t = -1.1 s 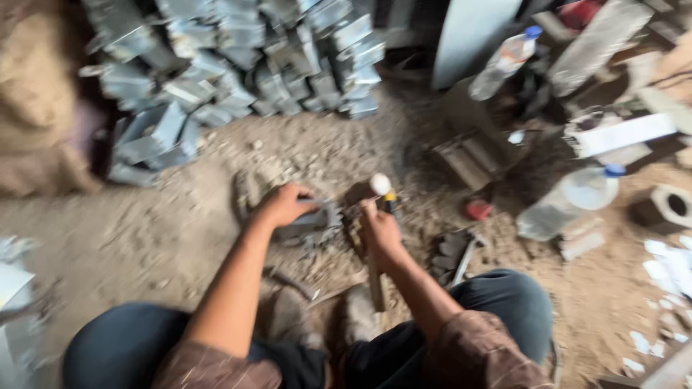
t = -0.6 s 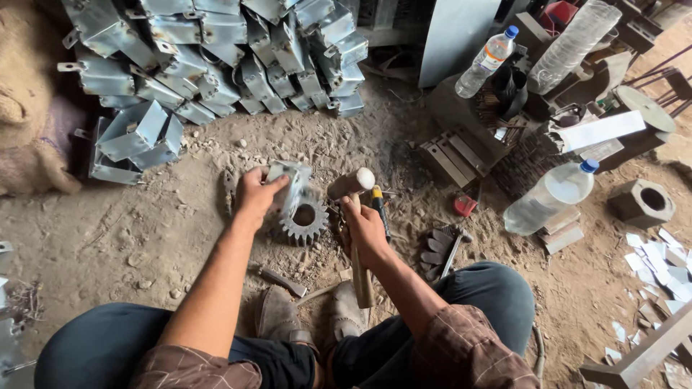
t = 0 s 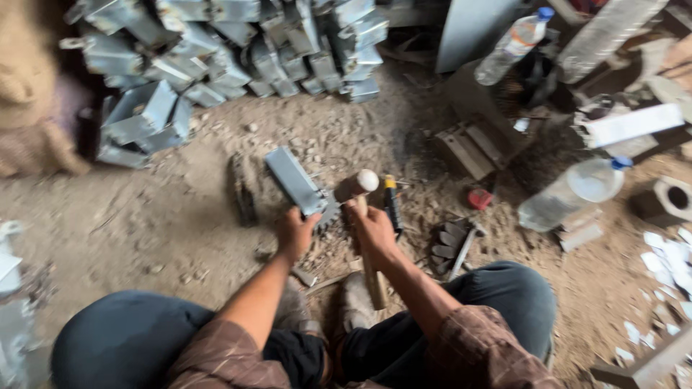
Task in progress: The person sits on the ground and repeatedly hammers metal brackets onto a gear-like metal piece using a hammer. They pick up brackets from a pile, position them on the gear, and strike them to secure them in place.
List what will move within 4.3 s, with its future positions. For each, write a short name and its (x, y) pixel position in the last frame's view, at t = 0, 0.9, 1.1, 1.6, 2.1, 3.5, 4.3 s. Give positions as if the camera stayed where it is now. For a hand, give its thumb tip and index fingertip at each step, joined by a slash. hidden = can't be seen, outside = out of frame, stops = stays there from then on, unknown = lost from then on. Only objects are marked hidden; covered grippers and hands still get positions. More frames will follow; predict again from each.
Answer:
wooden-handled hammer: (361, 207) (355, 223) (355, 223) (351, 225) (352, 225) (344, 225) (342, 223)
left hand: (320, 211)/(313, 209) (326, 219)/(326, 224) (327, 220)/(326, 228) (323, 220)/(320, 231) (322, 217)/(321, 228) (323, 224)/(323, 231) (325, 230)/(320, 233)
right hand: (354, 201)/(354, 222) (352, 217)/(351, 244) (353, 217)/(353, 240) (341, 217)/(346, 235) (342, 221)/(352, 241) (344, 230)/(354, 229) (338, 229)/(351, 238)

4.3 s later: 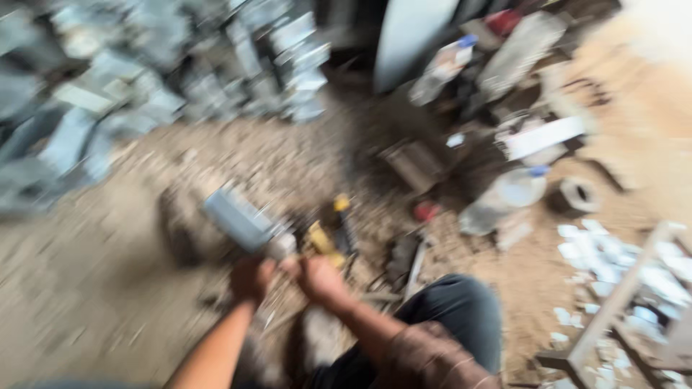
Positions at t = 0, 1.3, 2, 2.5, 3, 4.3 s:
left hand: (272, 267)/(267, 270) (265, 261)/(262, 266) (265, 257)/(264, 263) (264, 259)/(263, 262) (266, 261)/(254, 263) (274, 256)/(267, 265)
right hand: (285, 268)/(301, 274) (278, 263)/(300, 273) (280, 264)/(301, 270) (274, 273)/(294, 259) (274, 271)/(289, 263) (284, 268)/(296, 265)

